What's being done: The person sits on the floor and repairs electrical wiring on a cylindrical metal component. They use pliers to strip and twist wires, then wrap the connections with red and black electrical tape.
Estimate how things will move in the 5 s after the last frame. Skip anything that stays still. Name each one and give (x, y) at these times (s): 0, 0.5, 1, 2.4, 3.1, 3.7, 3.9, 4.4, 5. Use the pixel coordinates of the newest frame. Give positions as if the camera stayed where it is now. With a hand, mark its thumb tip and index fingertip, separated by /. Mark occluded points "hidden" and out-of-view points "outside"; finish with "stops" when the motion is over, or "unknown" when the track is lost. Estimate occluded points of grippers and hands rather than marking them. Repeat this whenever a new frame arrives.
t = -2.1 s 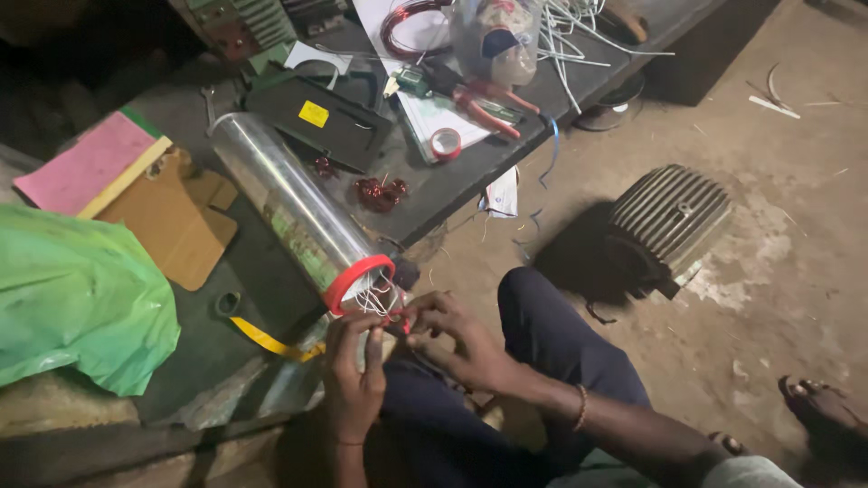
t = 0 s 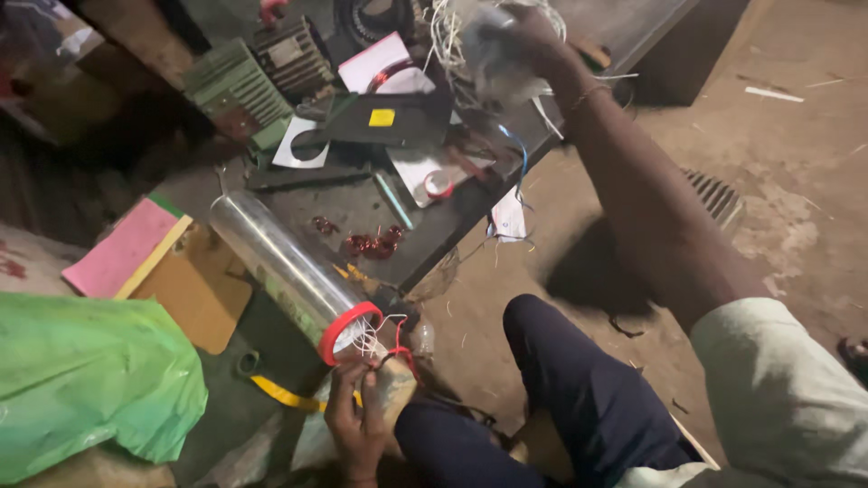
clear plastic bag with blue print: (499, 57) hidden hidden hidden hidden (508, 99) stops
red and white lead wires: (380, 344) (384, 344) (382, 346) hidden (364, 335) (363, 338) (369, 332) stops
black electrical tape: hidden hidden hidden hidden (474, 402) (379, 345) (388, 347) (390, 357) (374, 311)
left hand: (368, 376)/(371, 365) (373, 371)/(374, 360) (381, 369)/(379, 360) (407, 321)/(389, 303) (373, 355)/(372, 344) (356, 355)/(360, 345) (365, 349)/(368, 338) (372, 356)/(373, 336) (378, 346)/(373, 332)

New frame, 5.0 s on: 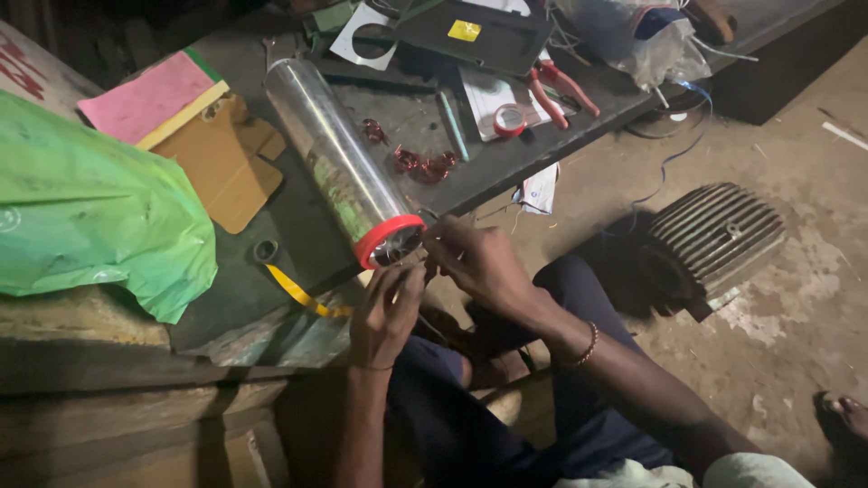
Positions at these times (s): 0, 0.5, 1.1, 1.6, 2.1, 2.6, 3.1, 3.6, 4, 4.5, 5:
black electrical tape: (426, 241) (439, 255) (427, 299) (425, 267) (431, 272) (438, 277) (444, 281) (442, 281) (441, 299) (411, 239) (431, 231)
left hand: (417, 280)/(420, 263) (418, 272)/(416, 259) (413, 281)/(416, 270) (410, 297)/(416, 277) (400, 282)/(407, 258) (417, 282)/(414, 275) (424, 280)/(424, 270) (429, 271)/(429, 264) (419, 273)/(417, 263) (421, 268)/(417, 257) (428, 276)/(426, 271)
right hand: (431, 247)/(428, 238) (460, 266)/(453, 247) (443, 311)/(443, 311) (447, 287)/(438, 271) (425, 262)/(415, 229) (439, 225)/(437, 211) (437, 301)/(441, 260) (448, 295)/(447, 285) (457, 312)/(454, 312) (424, 246)/(421, 241) (456, 226)/(458, 220)

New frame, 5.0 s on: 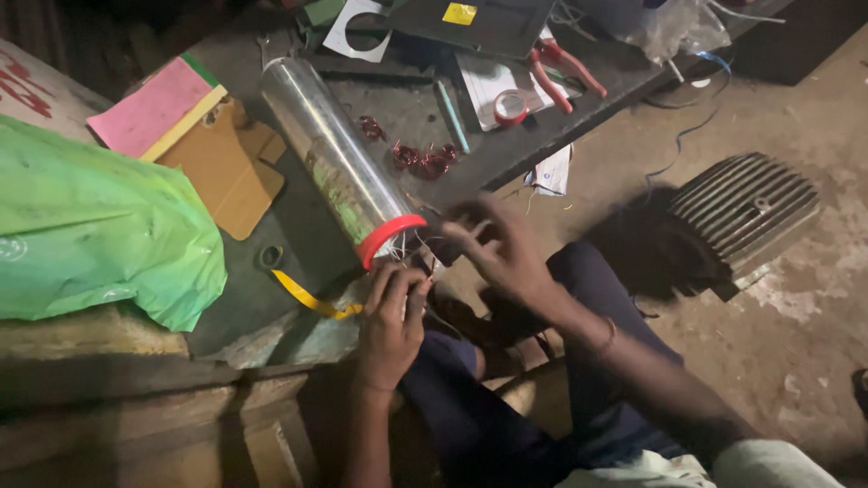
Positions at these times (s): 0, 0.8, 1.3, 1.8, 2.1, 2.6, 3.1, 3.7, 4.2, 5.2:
black electrical tape: (426, 239) (442, 300) (401, 248) (412, 252) (435, 283) (437, 297) (408, 247) (404, 251) (421, 262) (413, 256)
left hand: (424, 284)/(422, 279) (417, 282)/(415, 273) (412, 278)/(408, 265) (415, 279)/(408, 274) (421, 286)/(425, 284) (407, 279)/(408, 272) (422, 287)/(407, 280) (413, 273)/(412, 270) (420, 283)/(416, 280) (416, 286)/(412, 278)
right hand: (450, 233)/(453, 225) (459, 315)/(459, 312) (413, 254)/(409, 252) (453, 208)/(441, 211) (447, 294)/(440, 272) (454, 309)/(456, 308) (418, 255)/(415, 254) (409, 248)/(407, 252) (458, 245)/(451, 239) (433, 265)/(420, 257)

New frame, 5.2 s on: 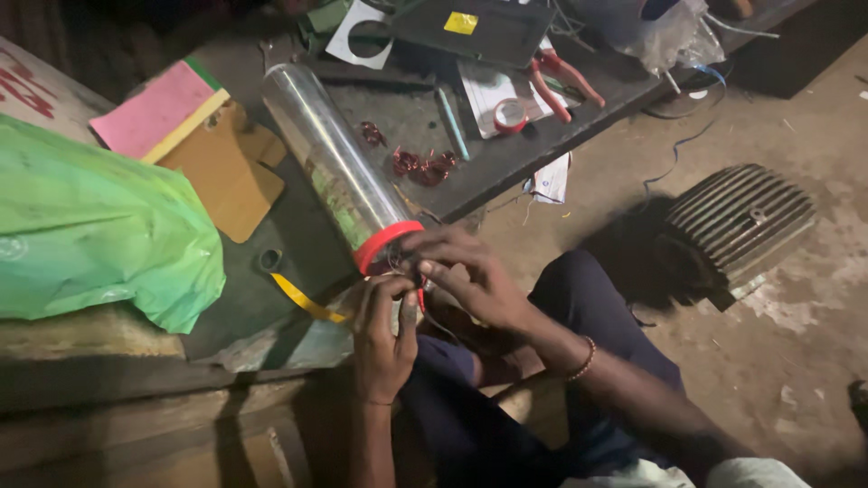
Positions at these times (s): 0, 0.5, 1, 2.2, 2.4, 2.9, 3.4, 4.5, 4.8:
black electrical tape: (410, 263) (396, 255) (409, 257) (434, 290) (411, 268) (399, 256) (417, 264) (400, 260) (393, 261)
left hand: (413, 292)/(408, 284) (406, 281)/(404, 268) (423, 282)/(414, 273) (401, 291)/(401, 279) (409, 291)/(405, 282) (409, 278)/(407, 267) (419, 286)/(415, 283) (413, 290)/(410, 274) (419, 283)/(413, 273)
right hand: (430, 272)/(417, 263) (411, 261)/(399, 250) (417, 252)/(413, 259) (451, 296)/(446, 291) (425, 269)/(416, 259) (415, 256)/(416, 252) (481, 248)/(488, 217) (414, 261)/(408, 250) (413, 257)/(409, 245)

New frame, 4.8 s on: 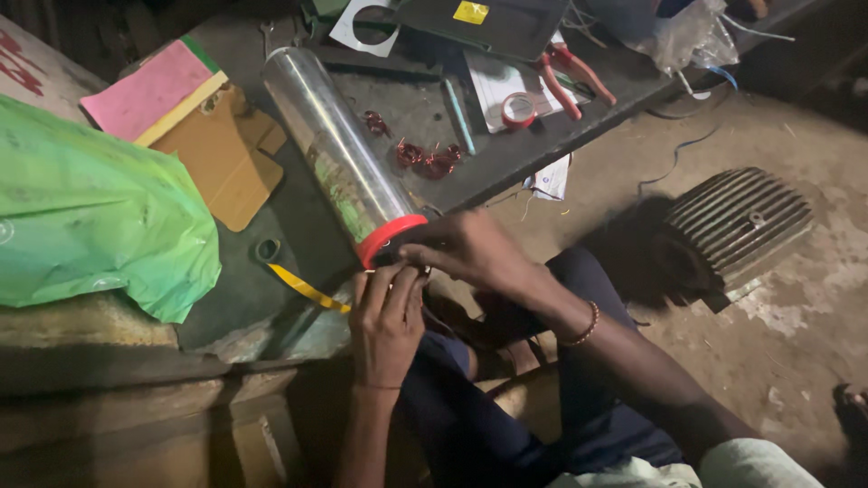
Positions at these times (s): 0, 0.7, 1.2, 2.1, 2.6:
black electrical tape: (395, 255) (420, 276) (439, 317) hidden hidden
left hand: (420, 279)/(415, 268) (411, 272)/(415, 268) (398, 269)/(404, 259) (395, 267)/(394, 247) (422, 301)/(413, 283)
right hand: (415, 252)/(411, 240) (429, 282)/(436, 277) (450, 353)/(446, 344) (512, 368)/(509, 371) (485, 280)/(483, 266)

